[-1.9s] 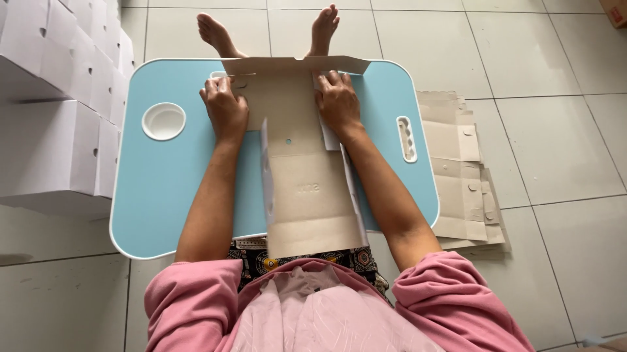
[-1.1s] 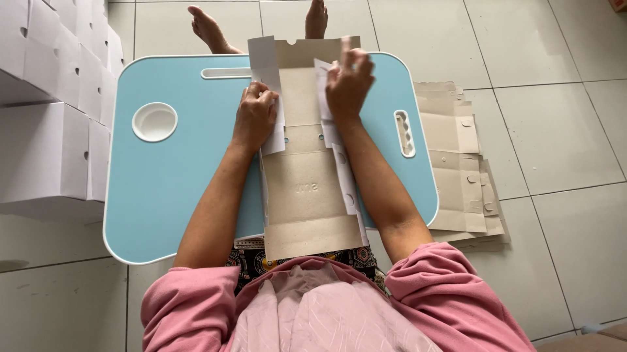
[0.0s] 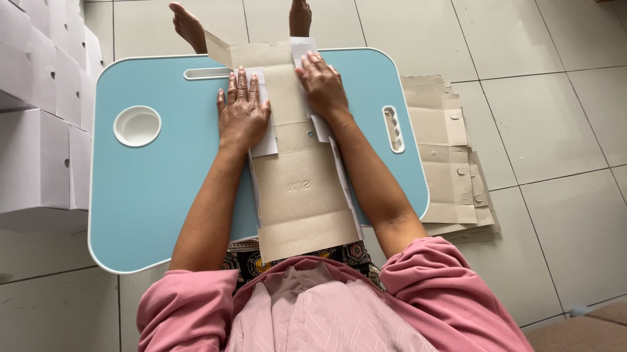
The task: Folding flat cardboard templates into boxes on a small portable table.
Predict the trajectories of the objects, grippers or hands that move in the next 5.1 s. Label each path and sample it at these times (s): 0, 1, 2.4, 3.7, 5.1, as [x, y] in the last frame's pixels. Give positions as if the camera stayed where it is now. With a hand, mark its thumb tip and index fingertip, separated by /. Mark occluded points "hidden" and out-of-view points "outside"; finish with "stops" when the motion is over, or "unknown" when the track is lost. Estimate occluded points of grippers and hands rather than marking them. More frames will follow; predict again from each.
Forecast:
beige and white cardboard box template: [297, 149] [288, 147] [272, 141] [272, 141] [262, 136]
left hand: [267, 100]/[252, 75] [234, 97]/[219, 69] [263, 243]/[259, 230] [218, 202]/[212, 178] [309, 214]/[312, 200]
right hand: [297, 68]/[303, 57] [326, 224]/[328, 199] [332, 226]/[326, 211] [330, 192]/[347, 213] [327, 202]/[325, 189]

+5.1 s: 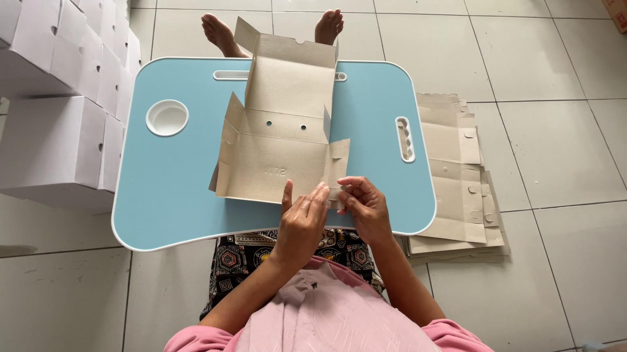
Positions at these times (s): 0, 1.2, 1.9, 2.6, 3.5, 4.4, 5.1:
beige and white cardboard box template: [285, 125] [290, 129] [305, 128] [322, 126] [324, 128] [325, 128] [313, 126]
left hand: [324, 202]/[328, 188] [337, 208]/[344, 195] [250, 187]/[256, 165] [295, 204]/[297, 187] [310, 203]/[299, 183] [304, 202]/[289, 183] [266, 183]/[258, 159]
right hand: [341, 193]/[341, 181] [341, 193]/[344, 175] [367, 174]/[363, 167] [308, 213]/[305, 195] [319, 207]/[314, 195] [313, 211]/[309, 198] [342, 179]/[334, 170]

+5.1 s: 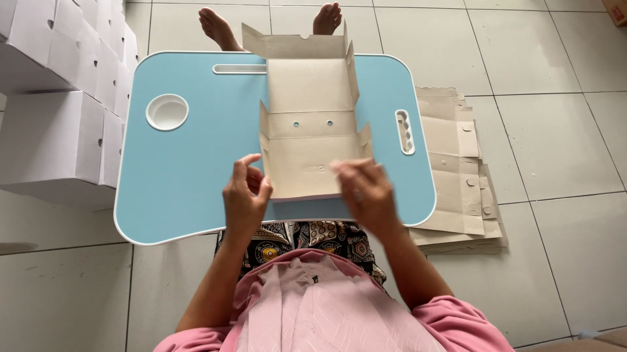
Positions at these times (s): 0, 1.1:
beige and white cardboard box template: [312, 122] [279, 99]
left hand: [265, 180]/[257, 156] [310, 81]/[317, 81]
right hand: [342, 175]/[334, 167] [339, 90]/[335, 99]

